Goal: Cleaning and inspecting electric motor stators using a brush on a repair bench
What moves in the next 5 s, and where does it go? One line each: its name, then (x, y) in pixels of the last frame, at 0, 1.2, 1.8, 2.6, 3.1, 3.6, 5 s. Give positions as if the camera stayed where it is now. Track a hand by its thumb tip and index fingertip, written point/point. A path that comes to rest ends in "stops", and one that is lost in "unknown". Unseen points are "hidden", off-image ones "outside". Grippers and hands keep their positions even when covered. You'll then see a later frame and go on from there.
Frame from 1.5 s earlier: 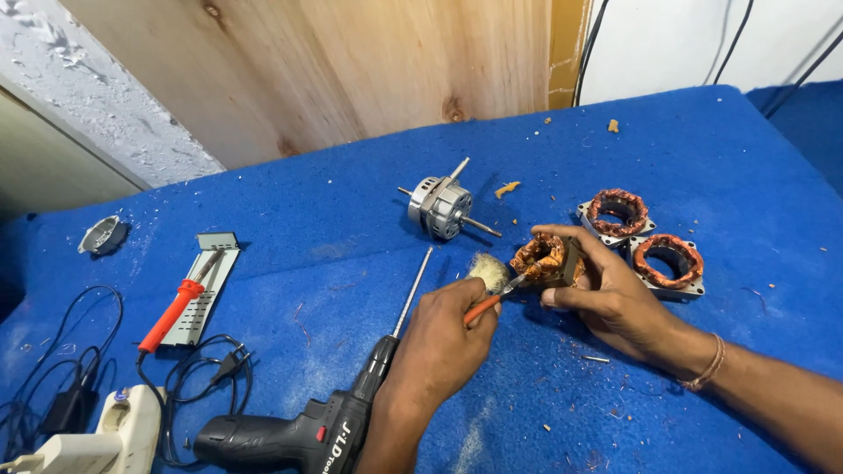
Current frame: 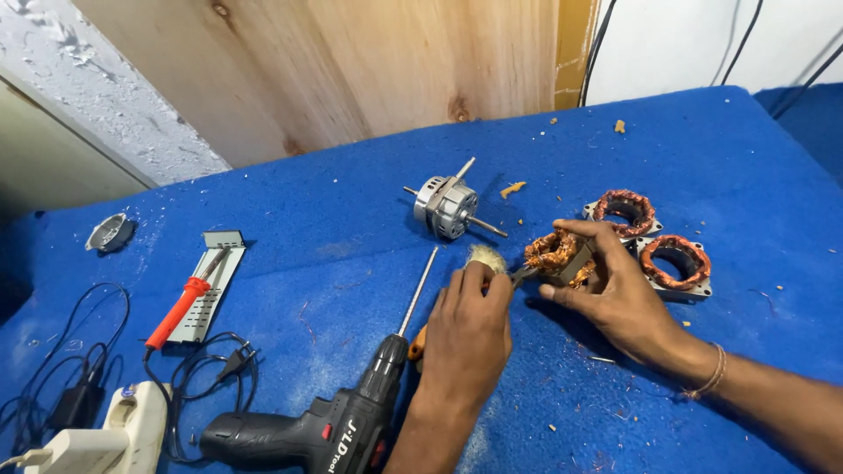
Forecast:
dark stator with ragged copper windings: (562, 258) (552, 265) (557, 275) (553, 286) (559, 272) (562, 267) (562, 274)
small orange-handled cutting pliers: (516, 279) (512, 299) (516, 316) (522, 326) (513, 308) (519, 298) (525, 314)
left hand: (496, 302)/(502, 297) (514, 306)/(505, 308) (538, 311)/(518, 337) (561, 341)/(537, 373) (533, 310)/(508, 334) (518, 304)/(515, 282) (545, 316)/(525, 329)
right hand: (543, 292)/(555, 226) (540, 303)/(542, 233) (547, 308)/(534, 247) (545, 323)/(525, 260) (534, 305)/(539, 244) (538, 300)/(553, 236) (545, 310)/(544, 247)

